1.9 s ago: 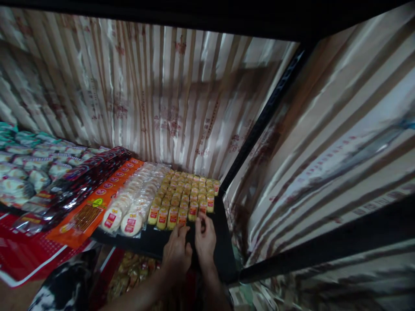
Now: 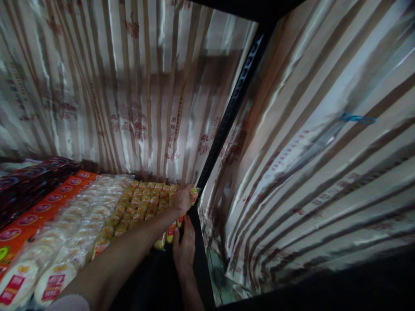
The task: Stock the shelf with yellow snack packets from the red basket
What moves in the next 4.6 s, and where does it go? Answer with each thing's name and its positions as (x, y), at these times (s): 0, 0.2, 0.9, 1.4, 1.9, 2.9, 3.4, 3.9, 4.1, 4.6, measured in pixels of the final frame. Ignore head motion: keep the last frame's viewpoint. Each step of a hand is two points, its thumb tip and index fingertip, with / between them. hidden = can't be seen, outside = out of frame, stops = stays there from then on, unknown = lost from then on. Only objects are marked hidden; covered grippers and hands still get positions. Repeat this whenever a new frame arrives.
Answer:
yellow snack packet with red label: (122, 256) (122, 256) (122, 256) (122, 256) (125, 255) (184, 209) (193, 204) (193, 205) (193, 205) (191, 210)
left hand: (191, 195)/(194, 188) (190, 199)/(193, 194) (188, 200)/(194, 195) (117, 262)/(130, 252) (114, 276)/(122, 249) (182, 212)/(181, 201) (190, 206)/(194, 197) (188, 200)/(194, 198) (190, 202)/(195, 200) unknown
right hand: (178, 230)/(184, 217) (177, 230)/(185, 217) (179, 229)/(185, 217) (148, 247)/(145, 240) (130, 263)/(132, 253) (172, 232)/(179, 220) (173, 234)/(178, 221) (175, 234)/(179, 222) (175, 234)/(178, 223) (174, 233)/(182, 219)

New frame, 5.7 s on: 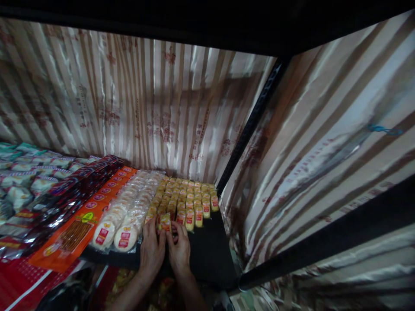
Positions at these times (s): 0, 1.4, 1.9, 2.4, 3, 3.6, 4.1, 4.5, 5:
yellow snack packet with red label: (165, 223) (218, 206) hidden hidden (214, 207) (214, 207) (214, 207) (214, 207) hidden
left hand: (161, 229)/(157, 216) (215, 205)/(218, 202) unknown
right hand: (171, 232)/(170, 224) (214, 223)/(219, 212) (207, 223)/(211, 211) (211, 222)/(212, 211) (165, 231)/(160, 223) (160, 235)/(156, 225) (180, 232)/(177, 223) (205, 232)/(203, 222) (218, 230)/(221, 217)

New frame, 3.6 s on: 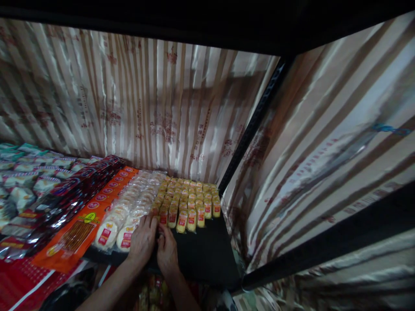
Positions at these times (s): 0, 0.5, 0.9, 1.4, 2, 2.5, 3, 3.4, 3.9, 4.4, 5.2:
yellow snack packet with red label: (161, 224) (161, 224) (161, 224) (161, 224) (161, 224) (161, 224) (161, 224) (157, 226) (191, 223) (215, 216) (220, 213)
left hand: (151, 230)/(156, 224) (172, 219)/(177, 215) (202, 212)/(205, 206) (219, 213)/(226, 209) (217, 211)/(221, 208) (218, 212)/(221, 208) (163, 239)/(164, 226) (158, 232)/(152, 219) (189, 227)/(188, 219) (212, 219)/(211, 211) (208, 221)/(208, 208)
right hand: (162, 235)/(158, 226) (183, 232)/(179, 224) (207, 233)/(206, 222) (220, 231)/(223, 218) (216, 224)/(222, 215) (212, 225)/(220, 215) (196, 231)/(192, 220) (167, 239)/(161, 229) (199, 241)/(196, 229) (220, 231)/(218, 218) (212, 225)/(213, 215)

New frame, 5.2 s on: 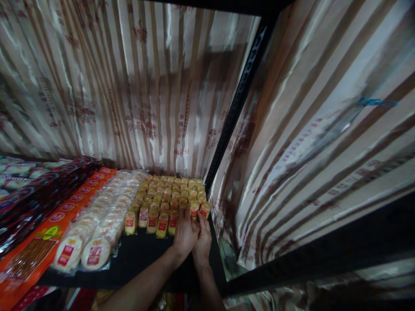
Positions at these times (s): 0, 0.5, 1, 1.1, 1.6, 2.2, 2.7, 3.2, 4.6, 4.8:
left hand: (191, 221)/(192, 206) (190, 227)/(193, 212) (195, 230)/(198, 216) (195, 231)/(198, 216) (196, 228)/(199, 219) (158, 257)/(167, 240) (144, 255)/(154, 237) (122, 275)/(135, 268) outside unknown
right hand: (196, 224)/(197, 212) (204, 226)/(207, 211) (205, 223)/(205, 210) (204, 223)/(203, 210) (203, 224)/(205, 209) (178, 237)/(174, 226) (161, 246)/(154, 232) (140, 276)/(137, 262) outside outside

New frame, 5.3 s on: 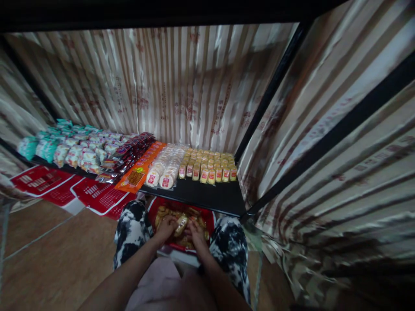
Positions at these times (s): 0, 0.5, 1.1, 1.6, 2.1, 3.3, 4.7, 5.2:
yellow snack packet with red label: (182, 225) (185, 222) (188, 218) (191, 202) (193, 188) (190, 173) stops
left hand: (177, 224)/(178, 224) (178, 225)/(181, 217) (184, 212)/(182, 213) (185, 199)/(185, 201) (187, 196)/(185, 194) (190, 185)/(193, 177) (169, 212)/(168, 209) unknown
right hand: (189, 221)/(188, 220) (192, 216)/(190, 215) (194, 211)/(191, 216) (195, 205)/(194, 205) (197, 183)/(197, 183) (196, 175)/(193, 170) (173, 219)/(169, 218) unknown

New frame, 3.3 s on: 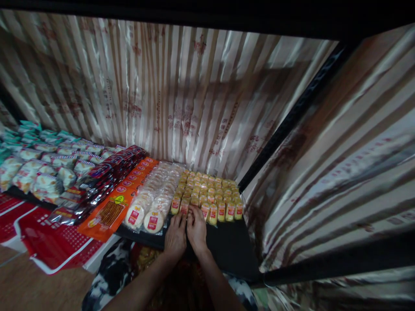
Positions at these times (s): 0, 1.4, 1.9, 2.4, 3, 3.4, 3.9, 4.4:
yellow snack packet with red label: hidden hidden hidden hidden (164, 281) (171, 264) (186, 249) (178, 222)
left hand: (183, 228)/(187, 215) (151, 265)/(151, 257) unknown
right hand: (192, 215)/(188, 206) (156, 281)/(150, 279) unknown

